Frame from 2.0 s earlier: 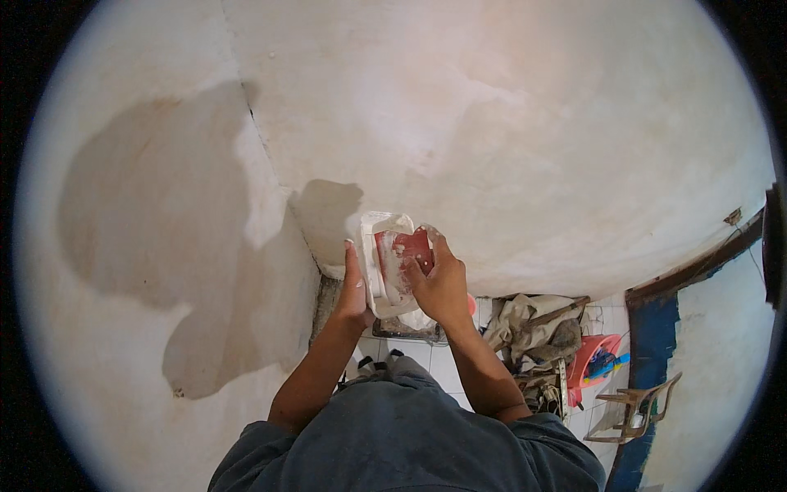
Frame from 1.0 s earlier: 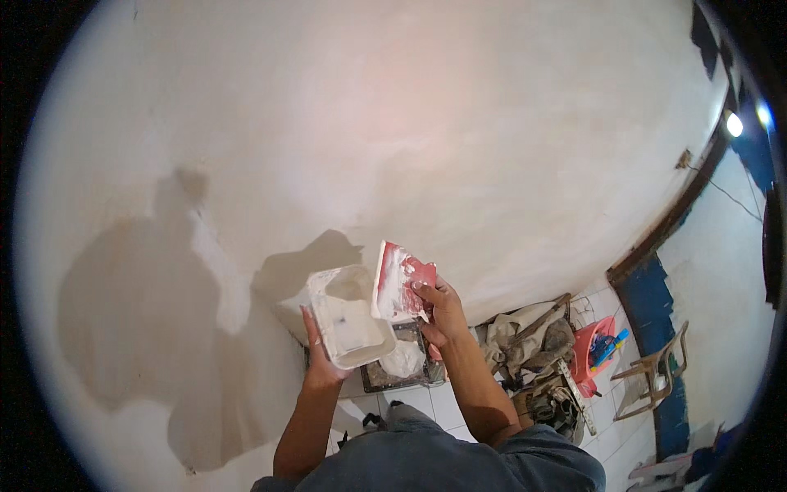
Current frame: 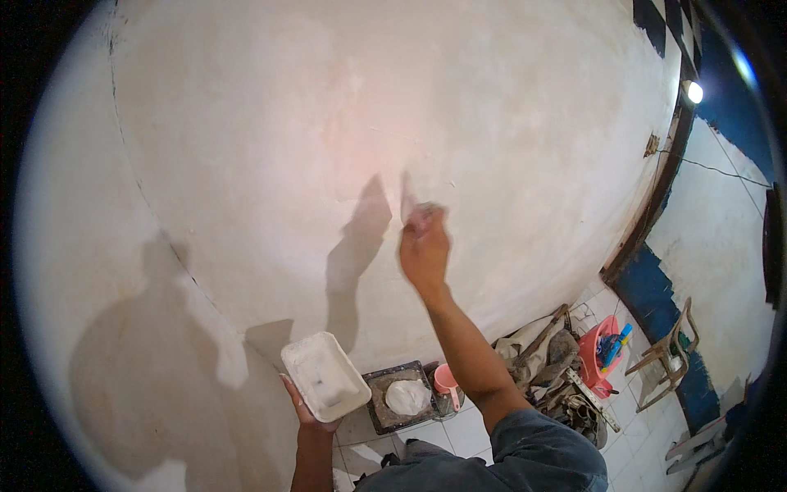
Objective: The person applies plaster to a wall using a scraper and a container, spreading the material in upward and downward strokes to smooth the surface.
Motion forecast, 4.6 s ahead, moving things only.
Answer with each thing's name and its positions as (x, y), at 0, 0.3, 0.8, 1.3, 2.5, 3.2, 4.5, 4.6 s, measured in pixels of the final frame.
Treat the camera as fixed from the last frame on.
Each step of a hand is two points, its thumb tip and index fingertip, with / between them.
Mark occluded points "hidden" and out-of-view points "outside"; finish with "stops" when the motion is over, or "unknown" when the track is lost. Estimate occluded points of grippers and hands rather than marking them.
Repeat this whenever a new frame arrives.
red plaster scraper: (414, 207) (492, 199) (450, 125) (381, 82) (430, 47) (352, 17) (496, 135) (503, 133)
left hand: (277, 375)/(309, 352) (273, 381)/(304, 358) (266, 387)/(296, 361) (268, 386)/(297, 359) (270, 387)/(301, 362) (270, 388)/(302, 360) (272, 395)/(302, 367) (272, 397)/(302, 368)
right hand: (406, 225)/(414, 211) (493, 199)/(501, 196) (433, 125)/(449, 121) (385, 78)/(391, 82) (422, 55)/(435, 46) (357, 43)/(350, 33) (486, 144)/(488, 133) (497, 137)/(503, 126)

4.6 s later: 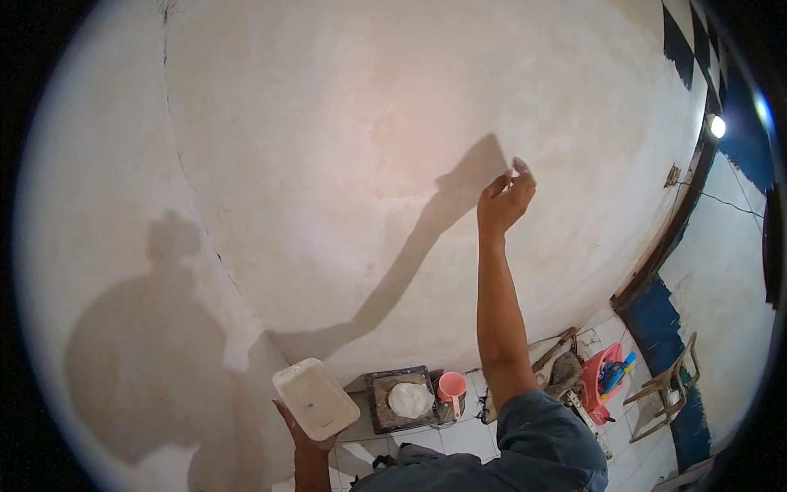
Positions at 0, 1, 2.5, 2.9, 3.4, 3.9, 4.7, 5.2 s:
white plastic plaster container: (316, 399) (341, 377) (359, 360) (354, 362) (354, 362) (352, 366) (360, 372) (364, 376)
red plaster scraper: (513, 171) (449, 213) (524, 128) (469, 172) (538, 174) (449, 211) (450, 321) (539, 150)
left hand: (272, 400)/(302, 377) (299, 375)/(327, 357) (320, 361)/(345, 340) (313, 365)/(338, 341) stops
right hand: (507, 175)/(514, 164) (442, 231)/(443, 212) (525, 146)/(527, 126) (459, 196)/(461, 174) (528, 194)/(534, 177) (456, 232)/(450, 216) (455, 326)/(453, 324) (538, 164)/(541, 146)

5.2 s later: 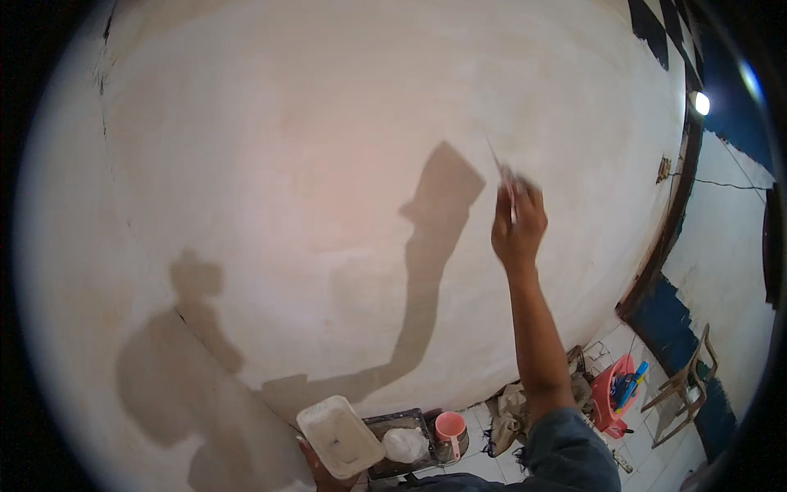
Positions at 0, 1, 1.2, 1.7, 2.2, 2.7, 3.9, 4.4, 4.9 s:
white plastic plaster container: (339, 437) (327, 441) (332, 438) (362, 416) (385, 412) (390, 409) (400, 407) (405, 406) (408, 411)
red plaster scraper: (504, 173) (436, 151) (439, 295) (429, 376) (433, 385) (426, 398) (422, 397) (417, 398) (415, 400)
left hand: (295, 438)/(324, 416) (281, 441)/(314, 418) (287, 440)/(321, 417) (320, 418)/(350, 396) (343, 414)/(375, 397) (360, 407)/(390, 392) (383, 400)/(403, 395) (371, 393)/(403, 387) (371, 394)/(408, 389)
right hand: (506, 191)/(506, 169) (446, 170)/(428, 151) (451, 313)/(440, 306) (443, 380)/(439, 368) (450, 383)/(451, 368) (435, 391)/(438, 370) (428, 396)/(433, 372) (427, 396)/(429, 378) (424, 395)/(421, 382)

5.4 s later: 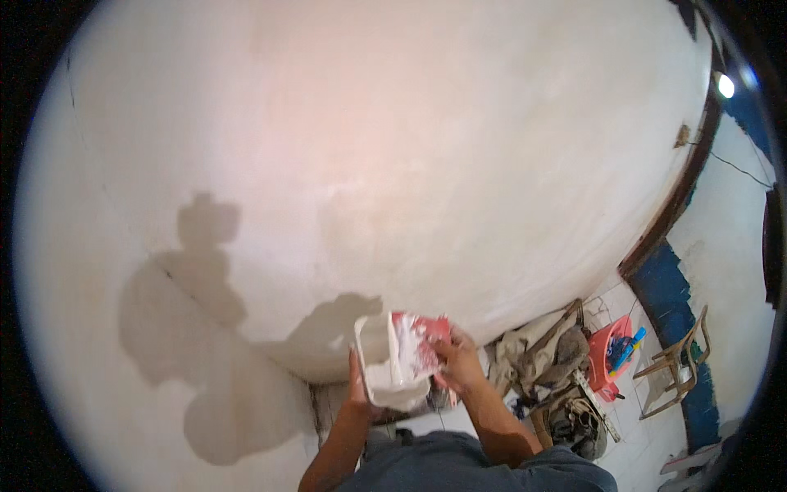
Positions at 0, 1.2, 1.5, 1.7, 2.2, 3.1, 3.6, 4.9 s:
white plastic plaster container: (390, 360) (385, 364) (390, 359) (382, 359) (345, 376) (306, 399) (324, 396) (353, 391)
red plaster scraper: (417, 344) (559, 64) (444, 117) (520, 114) (561, 87) (596, 113) (547, 138) (584, 147)
left hand: (348, 345)/(388, 333) (350, 350)/(382, 338) (353, 345)/(385, 332) (341, 347)/(375, 330) (309, 367)/(338, 351) (268, 392)/(291, 373) (287, 393)/(309, 375) (318, 389)/(343, 371)
right hand: (431, 341)/(430, 324) (560, 74)/(562, 67) (446, 142)/(437, 123) (519, 120)/(528, 116) (553, 76)/(550, 90) (608, 101)/(606, 107) (554, 135)/(552, 134) (600, 139)/(590, 140)

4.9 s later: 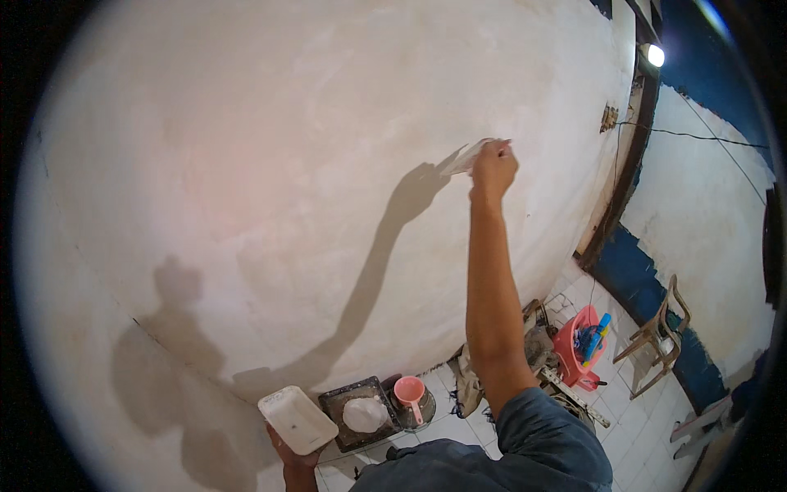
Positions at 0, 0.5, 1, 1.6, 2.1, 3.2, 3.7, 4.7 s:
white plastic plaster container: (298, 419) (287, 446) (292, 437) (294, 435) (291, 435) (299, 424) (290, 408) (272, 407)
red plaster scraper: (476, 156) (368, 7) outside (460, 24) outside (327, 52) (409, 204) (402, 181)
left hand: (266, 420)/(286, 402) (318, 484)/(276, 441) (341, 448)/(291, 426) (266, 442)/(277, 416) (261, 442)/(275, 418) (269, 432)/(281, 408) (260, 408)/(280, 390) (244, 403)/(262, 387)
right hand: (492, 144)/(483, 147) (358, 6)/(386, 15) (419, 10)/outside (468, 36)/(471, 33) (327, 0)/outside (344, 70)/(329, 53) (422, 210)/(426, 188) (414, 178)/(424, 169)

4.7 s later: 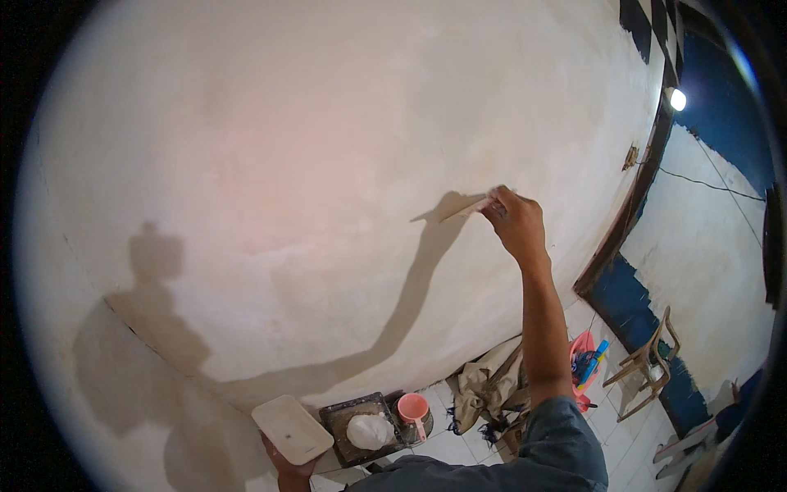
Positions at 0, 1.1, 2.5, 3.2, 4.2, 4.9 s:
white plastic plaster container: (291, 429) (288, 442) (278, 443) (282, 443) stops
red plaster scraper: (469, 207) (495, 61) (409, 80) (395, 208) (410, 216) (442, 103)
left hand: (260, 424)/(280, 407) (256, 443)/(276, 423) (262, 449)/(260, 425) (256, 448)/(270, 426) (252, 454)/(267, 433) (253, 456)/(270, 434)
right hand: (482, 206)/(492, 198) (518, 68)/(529, 69) (447, 86)/(468, 91) (423, 202)/(443, 195) (438, 214)/(460, 208) (466, 112)/(485, 114)

